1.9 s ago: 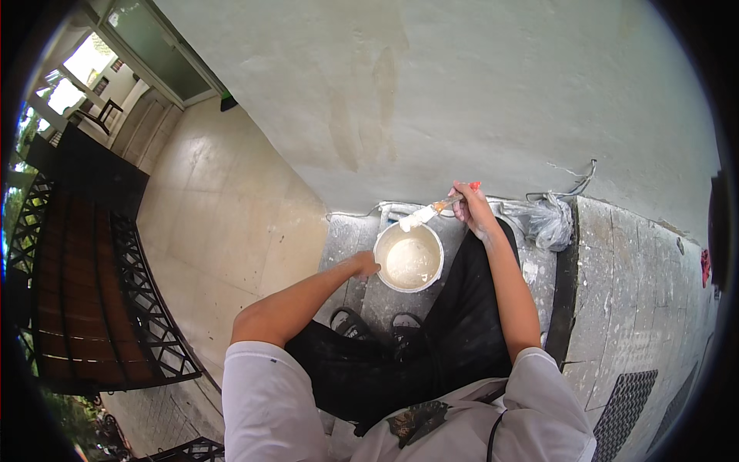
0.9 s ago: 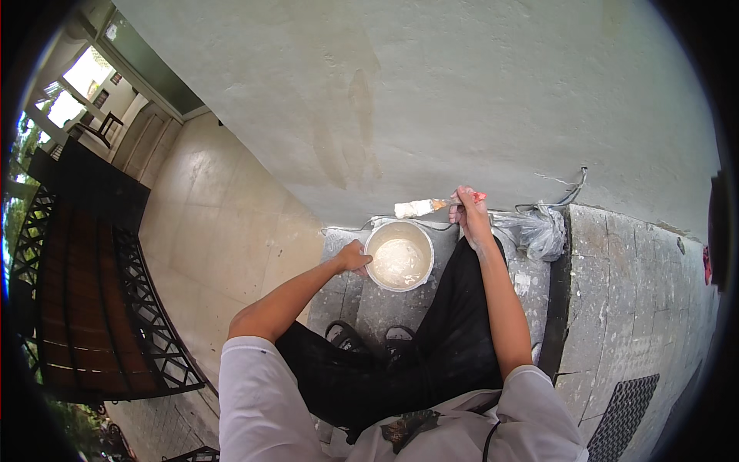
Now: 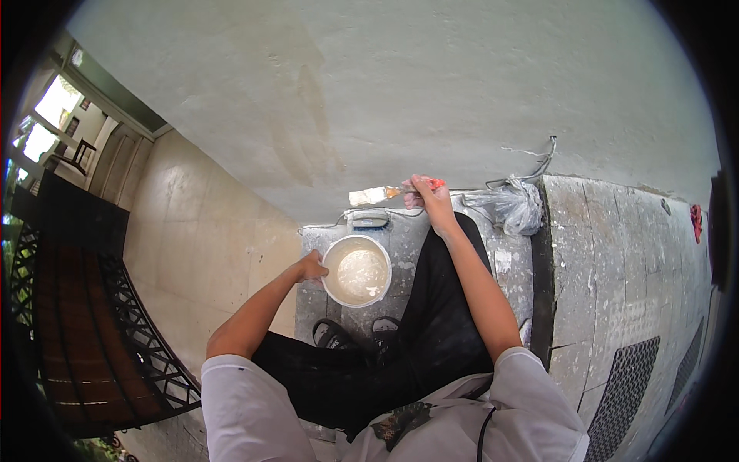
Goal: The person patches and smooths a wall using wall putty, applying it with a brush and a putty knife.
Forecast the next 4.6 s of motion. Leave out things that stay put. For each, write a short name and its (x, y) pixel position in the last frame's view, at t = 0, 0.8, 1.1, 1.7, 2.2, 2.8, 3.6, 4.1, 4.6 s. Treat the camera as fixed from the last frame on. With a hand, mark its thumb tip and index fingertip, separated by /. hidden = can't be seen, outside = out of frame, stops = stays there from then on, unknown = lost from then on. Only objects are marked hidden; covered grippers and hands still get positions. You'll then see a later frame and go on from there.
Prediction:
white putty bucket: (357, 271) (374, 255) (372, 251) (372, 251) (372, 251) (372, 251) (362, 239) (368, 230) (369, 229)
paintbrush with red-tipped handle: (393, 192) (401, 202) (392, 223) (388, 224) (389, 223) (385, 219) (395, 197) (382, 185) (361, 192)
blue-bristled scrub brush: (369, 223) (369, 223) (369, 223) (365, 225) (329, 243) (332, 272) stops
left hand: (329, 270)/(322, 257) (342, 249)/(340, 244) (353, 219)/(357, 208) (351, 234)/(355, 227) (314, 251)/(319, 243) (316, 221)/(315, 216) (336, 245)/(337, 254) (348, 240)/(350, 251) (351, 246)/(342, 242)
right hand: (416, 176)/(406, 183) (418, 180)/(412, 193) (398, 202)/(400, 215) (390, 210)/(396, 222) (392, 209)/(396, 220) (391, 202)/(394, 214) (413, 180)/(406, 189) (395, 192)/(393, 183) (368, 209)/(364, 194)

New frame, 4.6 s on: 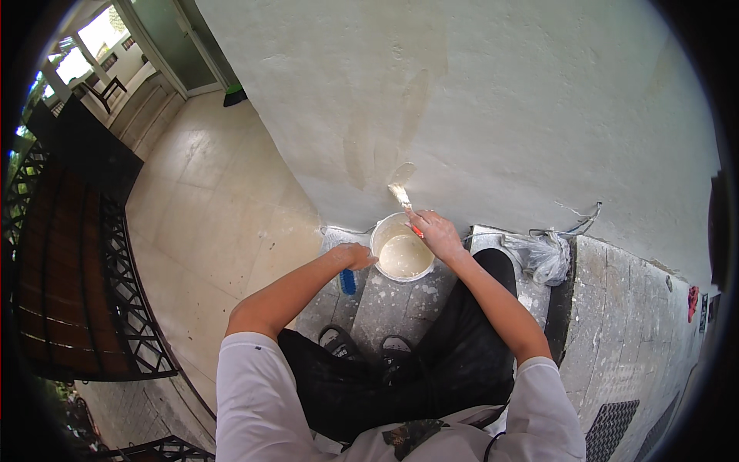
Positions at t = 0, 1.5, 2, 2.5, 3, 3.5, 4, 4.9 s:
paintbrush with red-tipped handle: (406, 209) (413, 205) (426, 225) (406, 238) (402, 243) (394, 224) (357, 203) (363, 206)
metal putty knife: (522, 315) (522, 315) (522, 315) (522, 315) (526, 324) (535, 319) (430, 249) (419, 248)
left hand: (377, 260)/(365, 254) (366, 262)/(363, 253) (370, 259)/(363, 249) (401, 251)/(398, 239) (407, 245)/(402, 241) (401, 223)/(396, 224) (355, 191)/(360, 201) (362, 196)/(365, 205)
right hand: (410, 228)/(409, 212) (423, 219)/(418, 203) (423, 228)/(424, 220) (401, 241)/(402, 238) (524, 321)/(533, 311) (529, 331)/(542, 321) (441, 271)/(445, 259) (431, 269)/(432, 256)

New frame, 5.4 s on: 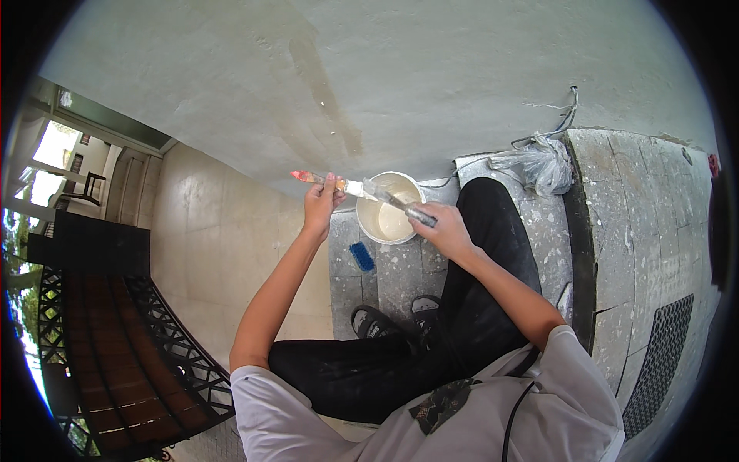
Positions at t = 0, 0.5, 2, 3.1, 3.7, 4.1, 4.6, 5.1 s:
paintbrush with red-tipped handle: (336, 184) (337, 183) (324, 188) (305, 195) (307, 193) (309, 194) (313, 192) (301, 203)
metal putty knife: (396, 202) (398, 210) (380, 202) (358, 209) (363, 212) (360, 208) (365, 200) (355, 105)
left hand: (330, 175)/(338, 182) (339, 179)/(342, 179) (325, 179)/(322, 174) (290, 178)/(289, 192) (291, 179)/(289, 191) (293, 179)/(292, 192) (298, 178)/(296, 196) (302, 197)/(296, 201)
right hand: (414, 220)/(416, 207) (409, 231)/(413, 224) (395, 212)/(402, 206) (377, 229)/(383, 217) (376, 228)/(384, 220) (375, 232)/(382, 219) (380, 225)/(386, 214) (388, 113)/(392, 102)

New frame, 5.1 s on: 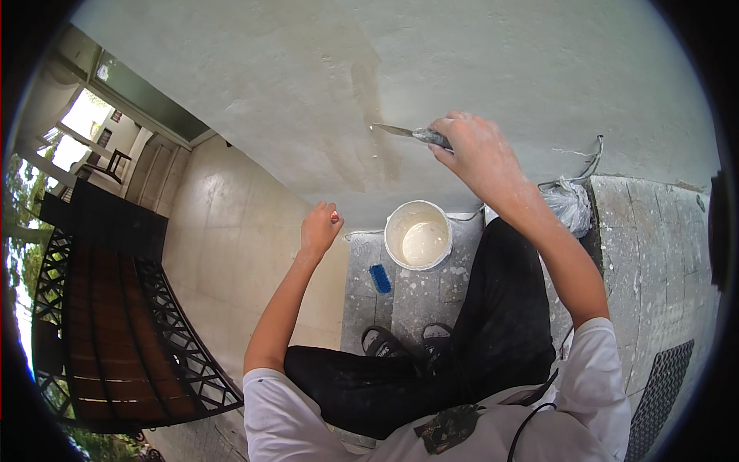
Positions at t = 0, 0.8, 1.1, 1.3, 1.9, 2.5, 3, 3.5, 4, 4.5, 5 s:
paintbrush with red-tipped handle: (335, 217) (347, 222) (351, 223) (355, 225) (357, 227) (346, 246) (345, 250) (347, 247) (352, 229) (377, 221) (396, 225)
metal putty knife: (411, 134) (396, 137) (385, 149) (397, 180) (418, 174) (659, 168) (648, 264) (659, 266) (646, 278) (637, 281) (637, 281)
left hand: (337, 212)/(330, 214) (347, 226)/(343, 224) (351, 228)/(346, 226) (354, 230)/(348, 228) (356, 236)/(352, 232) (352, 242)/(345, 237) (353, 246)/(344, 241) (353, 244)/(344, 240) (358, 237)/(349, 234) (381, 225)/(373, 217) (400, 226)/(389, 218)
right hand: (437, 145)/(441, 135) (417, 145)/(421, 137) (401, 148)/(403, 141) (407, 170)/(407, 167) (435, 179)/(441, 172) (659, 208)/(661, 196) (652, 282)/(657, 279) (655, 282)/(661, 276) (645, 282)/(655, 273) (379, 256)/(387, 227) (397, 239)/(399, 220)

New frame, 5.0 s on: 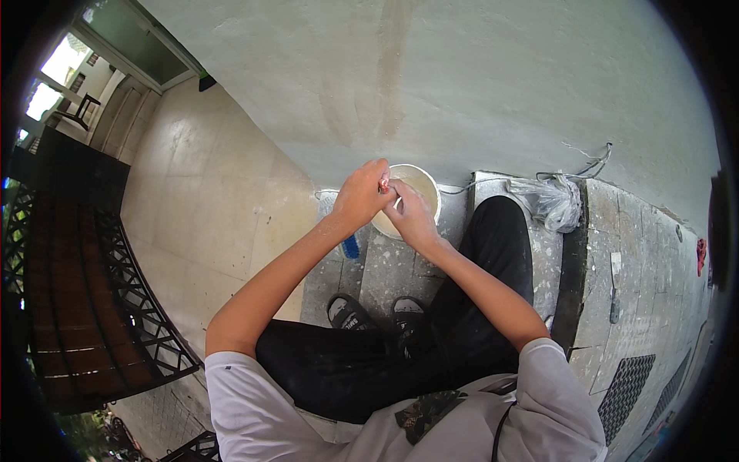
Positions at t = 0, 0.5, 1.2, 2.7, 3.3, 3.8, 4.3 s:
paintbrush with red-tipped handle: (387, 187) (412, 179) (403, 149) (401, 168) (415, 103) (405, 135) (409, 146)
left hand: (391, 189)/(380, 179) (378, 184)/(368, 159) (377, 217)/(372, 206) (353, 210)/(349, 201) (345, 218)/(340, 208) (350, 215)/(345, 206) (348, 206)/(344, 197)
right hand: (385, 203)/(389, 183) (409, 179)/(417, 174) (415, 173)/(406, 155) (415, 183)/(405, 167) (424, 123)/(417, 102) (413, 146)/(407, 129) (418, 154)/(415, 139)

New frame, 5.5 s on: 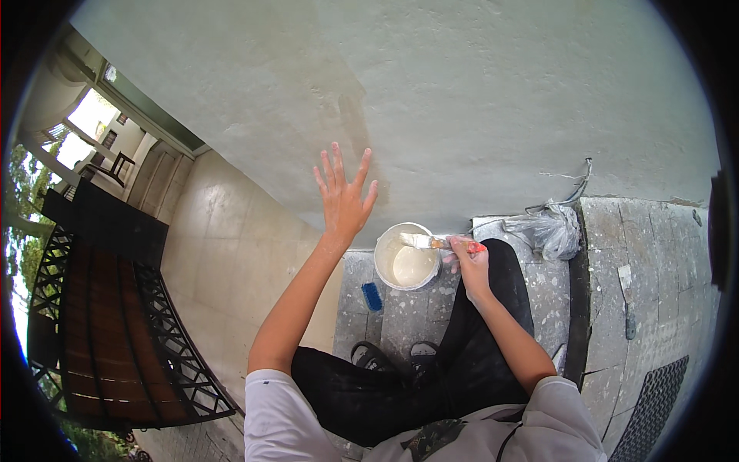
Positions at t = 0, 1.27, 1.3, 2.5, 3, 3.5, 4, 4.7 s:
paintbrush with red-tipped handle: (439, 244) (435, 246) (435, 246) (411, 263) (409, 264) (421, 222) (402, 175) (401, 206)
left hand: (373, 186)/(367, 154) (382, 219)/(382, 189) (382, 219)/(382, 189) (339, 275)/(335, 262) (331, 269)/(327, 259) stops
right hand: (453, 240)/(449, 239) (450, 242)/(446, 243) (450, 242)/(445, 243) (414, 266)/(412, 264) (411, 267)/(414, 263) (435, 203)/(431, 212) (408, 187)/(405, 170) (414, 216)/(405, 207)

